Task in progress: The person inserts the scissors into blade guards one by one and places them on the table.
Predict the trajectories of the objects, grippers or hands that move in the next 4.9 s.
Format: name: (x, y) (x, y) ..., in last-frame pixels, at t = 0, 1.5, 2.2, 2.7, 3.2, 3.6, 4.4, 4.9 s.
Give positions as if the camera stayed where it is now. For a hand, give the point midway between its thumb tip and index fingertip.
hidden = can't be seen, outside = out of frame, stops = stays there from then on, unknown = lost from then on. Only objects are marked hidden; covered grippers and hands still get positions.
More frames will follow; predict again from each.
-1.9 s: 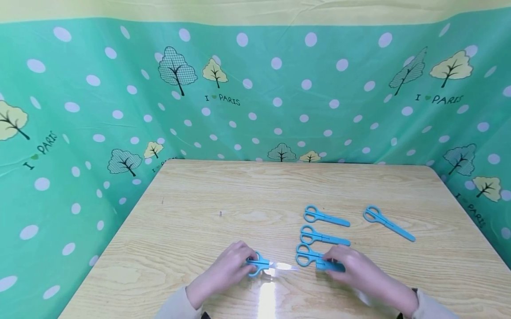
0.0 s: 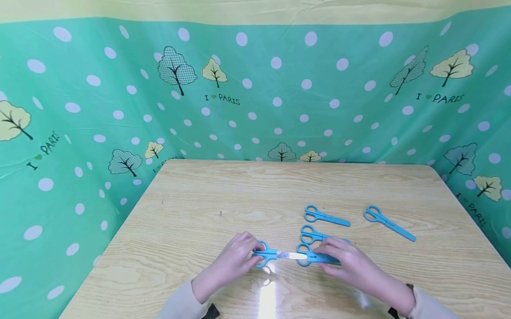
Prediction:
blue-handled scissors: (277, 254) (284, 255) (287, 255) (286, 254) (287, 254) (293, 254) (297, 257) (305, 262)
blue plastic blade guard: (323, 258) (313, 258) (311, 256) (311, 256) (310, 256) (308, 255) (312, 259) (321, 263)
left hand: (262, 258) (270, 259) (273, 258) (273, 258) (274, 258) (278, 257) (283, 260) (276, 261)
right hand: (312, 261) (301, 260) (302, 258) (302, 258) (300, 259) (296, 259) (302, 261) (311, 267)

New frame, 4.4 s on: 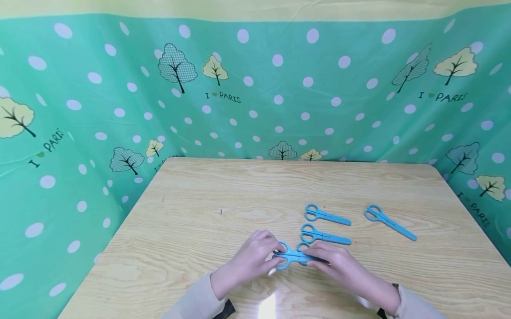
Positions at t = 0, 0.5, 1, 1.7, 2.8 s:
blue-handled scissors: (298, 256) (305, 261) (310, 270) (308, 275) (308, 276)
blue plastic blade guard: (313, 258) (322, 262) (325, 273) (323, 277) (322, 277)
left hand: (283, 259) (276, 260) (268, 260) (263, 261) (260, 262)
right hand: (302, 260) (312, 266) (315, 275) (311, 279) (310, 281)

